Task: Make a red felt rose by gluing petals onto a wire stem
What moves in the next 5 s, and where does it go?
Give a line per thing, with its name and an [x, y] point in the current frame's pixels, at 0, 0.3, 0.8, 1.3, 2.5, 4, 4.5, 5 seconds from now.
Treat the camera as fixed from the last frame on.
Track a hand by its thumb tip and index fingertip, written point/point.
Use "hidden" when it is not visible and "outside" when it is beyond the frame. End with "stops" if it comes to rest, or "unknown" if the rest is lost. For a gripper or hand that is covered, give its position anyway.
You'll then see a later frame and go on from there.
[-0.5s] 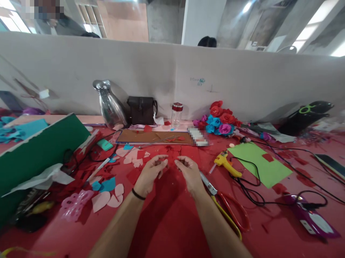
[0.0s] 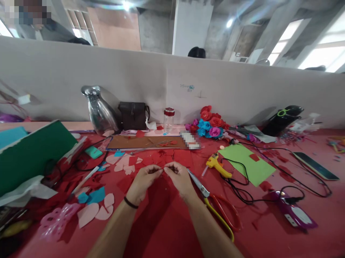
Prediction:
yellow hot glue gun: [216, 164] [216, 164] [215, 162] [225, 181] [179, 198] [180, 207] [207, 196] [217, 170]
small red felt petal piece: [163, 171] [161, 174] [161, 185] [160, 189] [159, 188] [159, 186] stops
left hand: [165, 171]/[163, 173] [162, 175]/[161, 177] [161, 190]/[163, 190] [158, 193]/[161, 192] [154, 192]/[159, 190] [153, 193]/[159, 189] [153, 193]/[158, 191] [152, 193]/[158, 195]
right hand: [165, 168]/[164, 169] [185, 168]/[181, 168] [220, 170]/[222, 161] [213, 188]/[214, 189] [176, 210]/[184, 216] [174, 219]/[179, 222] [200, 204]/[205, 208] [221, 175]/[220, 166]

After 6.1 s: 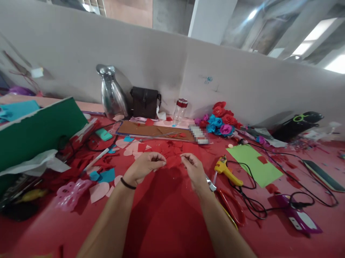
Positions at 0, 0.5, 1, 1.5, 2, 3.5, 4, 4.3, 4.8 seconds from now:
small red felt petal piece: [166, 161] [165, 157] [168, 160] [172, 163] hidden [175, 161] stops
left hand: [166, 164]/[164, 165] [167, 158]/[164, 158] unknown
right hand: [181, 158]/[179, 159] [166, 175]/[167, 172] [188, 159]/[183, 155] [176, 159]/[173, 161] [182, 157]/[179, 158] [181, 158]/[177, 159] stops

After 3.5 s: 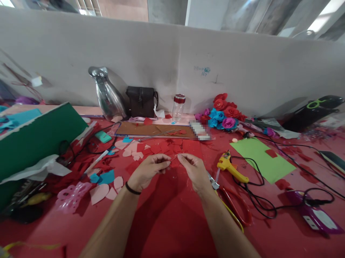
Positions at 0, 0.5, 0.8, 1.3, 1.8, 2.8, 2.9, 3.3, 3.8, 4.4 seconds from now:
right hand: [178, 156]/[175, 157] [177, 157]/[175, 159] [177, 157]/[175, 159] [177, 158]/[175, 159] [176, 159]/[175, 160] stops

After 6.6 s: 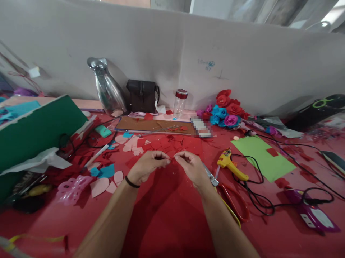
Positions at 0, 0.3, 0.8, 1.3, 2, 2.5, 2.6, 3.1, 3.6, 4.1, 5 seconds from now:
right hand: [176, 157]/[174, 159] [176, 157]/[174, 159] [175, 158]/[173, 158] [175, 158]/[173, 161] [175, 159]/[172, 159] [176, 159]/[173, 158] [176, 160]/[173, 159] [177, 159]/[177, 153] [167, 161]/[164, 163] [166, 164]/[163, 167] [166, 164]/[164, 165]

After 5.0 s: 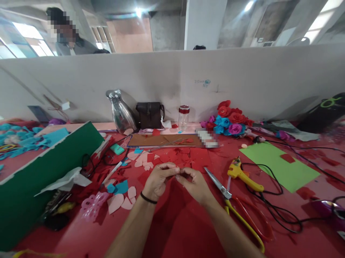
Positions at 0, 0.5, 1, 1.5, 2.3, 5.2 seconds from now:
small red felt petal piece: [178, 173] [178, 170] [178, 170] [177, 178] [170, 208] [162, 203]
left hand: [180, 171]/[175, 169] [179, 170]/[177, 170] [180, 169]/[179, 168] [179, 177]/[177, 173] [171, 205]/[165, 200] [174, 206]/[168, 199]
right hand: [176, 177]/[174, 178] [176, 175]/[173, 177] [176, 175]/[175, 176] [175, 182]/[173, 181] [171, 210]/[167, 209] unknown

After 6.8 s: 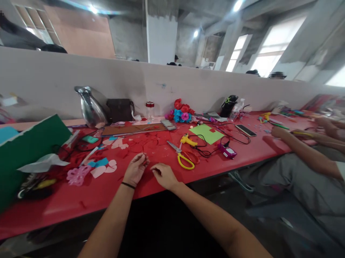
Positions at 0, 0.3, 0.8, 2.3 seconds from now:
small red felt petal piece: [144, 158] [142, 156] [141, 155] [138, 151]
left hand: [146, 157]/[143, 156] [145, 156]/[142, 155] [141, 154]/[140, 154] [140, 152]/[138, 150]
right hand: [156, 170]/[150, 170] [182, 147]/[180, 143] unknown

